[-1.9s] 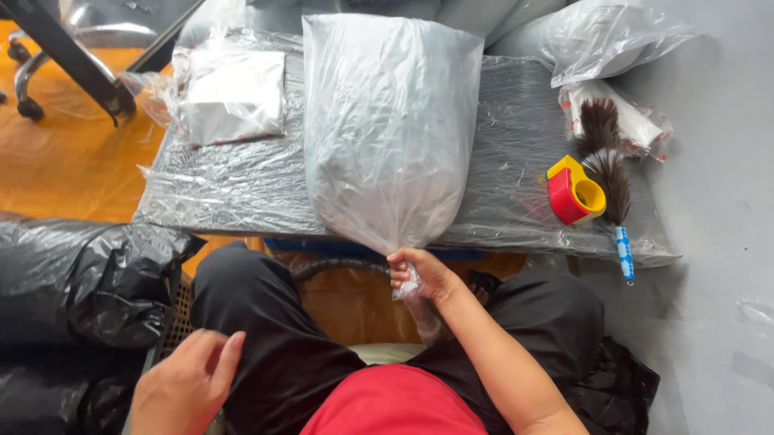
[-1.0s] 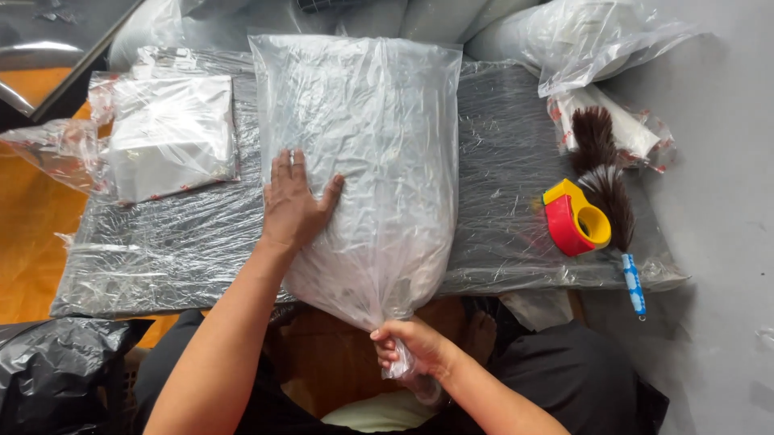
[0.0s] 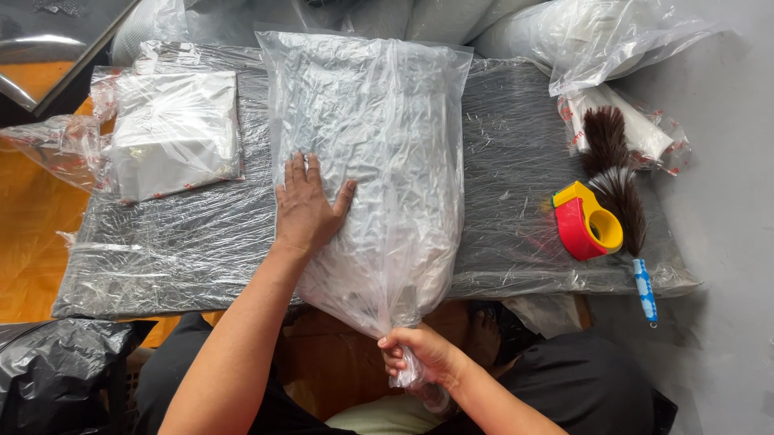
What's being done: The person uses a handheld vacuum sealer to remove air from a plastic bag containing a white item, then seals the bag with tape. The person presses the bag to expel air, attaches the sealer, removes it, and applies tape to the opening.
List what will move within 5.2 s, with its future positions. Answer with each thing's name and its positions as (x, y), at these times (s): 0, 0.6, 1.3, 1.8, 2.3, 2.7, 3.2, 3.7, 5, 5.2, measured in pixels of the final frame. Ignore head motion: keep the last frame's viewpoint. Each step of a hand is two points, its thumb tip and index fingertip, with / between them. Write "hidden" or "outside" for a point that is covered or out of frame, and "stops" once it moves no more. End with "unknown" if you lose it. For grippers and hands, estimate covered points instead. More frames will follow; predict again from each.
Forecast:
left hand: (353, 181)/(310, 154) (355, 182)/(314, 157) (357, 184)/(317, 159) (357, 186)/(318, 161) (358, 188)/(320, 164) (359, 189)/(321, 164) (359, 190)/(323, 167) stops

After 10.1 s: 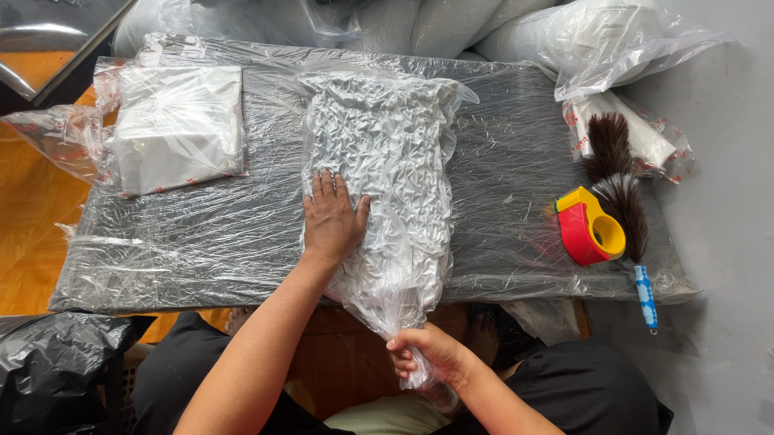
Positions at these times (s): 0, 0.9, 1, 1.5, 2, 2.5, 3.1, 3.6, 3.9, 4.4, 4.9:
clear plastic bag with white cushion: (380, 191) (397, 194) (396, 192) (392, 187) (395, 187) (395, 188) (384, 192) (388, 182) (392, 184) (394, 189) (392, 182)
gray vacuum hose nozzle: (423, 367) (426, 365) hidden hidden hidden hidden hidden hidden (432, 355) (443, 352) (434, 356)
left hand: (369, 197)/(338, 175) (419, 143)/(385, 118) (438, 131)/(405, 95) (446, 128)/(406, 95) (432, 114)/(415, 85) (441, 92)/(416, 100) (330, 60)/(333, 79) (373, 82)/(369, 74) (411, 192)/(375, 156) (388, 217)/(335, 191) (396, 217)/(376, 176)
right hand: (390, 347)/(412, 354) (394, 348)/(409, 351) (394, 348)/(409, 352) (389, 351)/(399, 347) (392, 345)/(399, 340) (396, 338)/(382, 325) (390, 347)/(376, 335) (391, 347)/(405, 348) (395, 345)/(414, 349) (406, 336)/(428, 343) (400, 343)/(411, 343)

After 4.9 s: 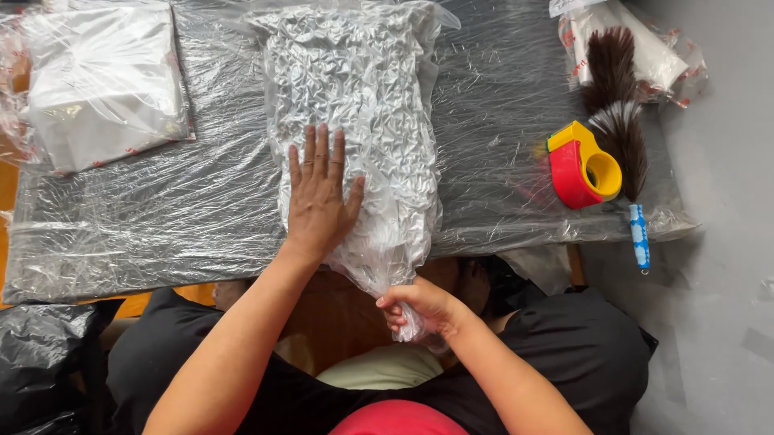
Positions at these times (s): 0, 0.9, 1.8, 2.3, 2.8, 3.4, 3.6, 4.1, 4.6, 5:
left hand: (363, 176)/(336, 129) (409, 200)/(384, 152) (405, 201)/(386, 148) (406, 202)/(386, 148) (407, 201)/(387, 148) (407, 201)/(387, 148) (407, 202)/(387, 148) (407, 202)/(387, 149) (407, 202)/(387, 150) (404, 195)/(386, 149)
right hand: (382, 306)/(392, 306) (381, 309)/(390, 310) (381, 307)/(403, 313) stops

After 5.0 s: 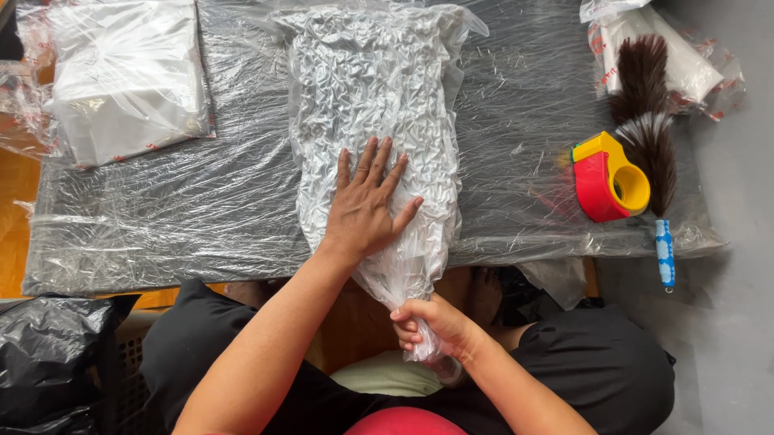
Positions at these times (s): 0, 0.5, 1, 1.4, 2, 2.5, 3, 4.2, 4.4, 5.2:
clear plastic bag with white cushion: (376, 140) (378, 142) (378, 141) (378, 143) (396, 146) (392, 142) (376, 141) (376, 153) (369, 133) (371, 128)
gray vacuum hose nozzle: (432, 338) (433, 341) (432, 342) (431, 338) (424, 331) hidden hidden (428, 333) (419, 314) (416, 319)
left hand: (421, 202)/(405, 154) (421, 202)/(407, 153) (422, 202)/(407, 152) (424, 201)/(406, 151) (450, 73)/(412, 24) (456, 71)/(424, 23) (466, 68)/(433, 34) (327, 181)/(318, 182) (331, 158)/(315, 178) (374, 218)/(373, 233)
right hand: (395, 317)/(418, 325) (396, 319)/(420, 328) (397, 320)/(420, 329) (394, 318)/(417, 327) (392, 320)/(411, 325) (391, 319)/(407, 319) (390, 318)/(394, 313) (394, 302)/(416, 310) (387, 284)/(406, 291) (380, 283)/(398, 289)

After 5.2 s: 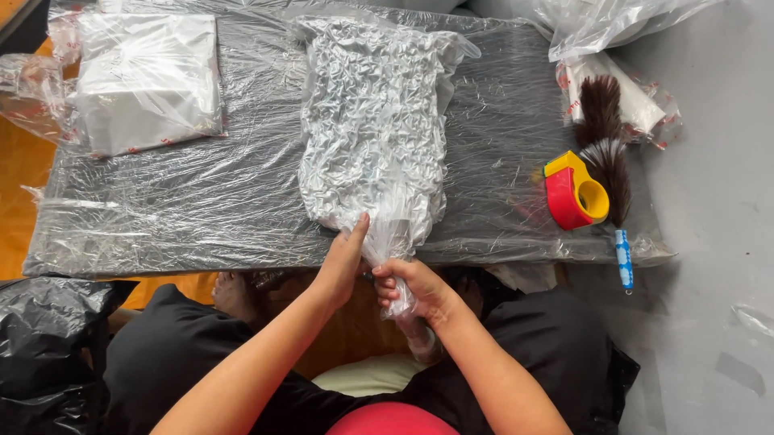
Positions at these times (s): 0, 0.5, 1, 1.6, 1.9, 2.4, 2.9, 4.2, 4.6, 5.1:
gray vacuum hose nozzle: (409, 307) (404, 306) (398, 315) (394, 330) (392, 341) (390, 340) (388, 340) stops
left hand: (375, 211)/(370, 231) (393, 278)/(382, 281) (392, 277)/(388, 264) (371, 282)/(394, 291) (384, 295)/(392, 293) (401, 312)/(393, 305) (403, 322)/(390, 316) (406, 334)/(381, 315) (415, 339)/(384, 317) (414, 345)/(388, 327)
right hand: (377, 273)/(393, 279) (370, 263)/(382, 277) (381, 252)/(366, 268) (372, 241)/(376, 248) (376, 234)/(379, 241) (377, 230)/(382, 239) (380, 229)/(383, 232) (380, 222)/(385, 227) stops

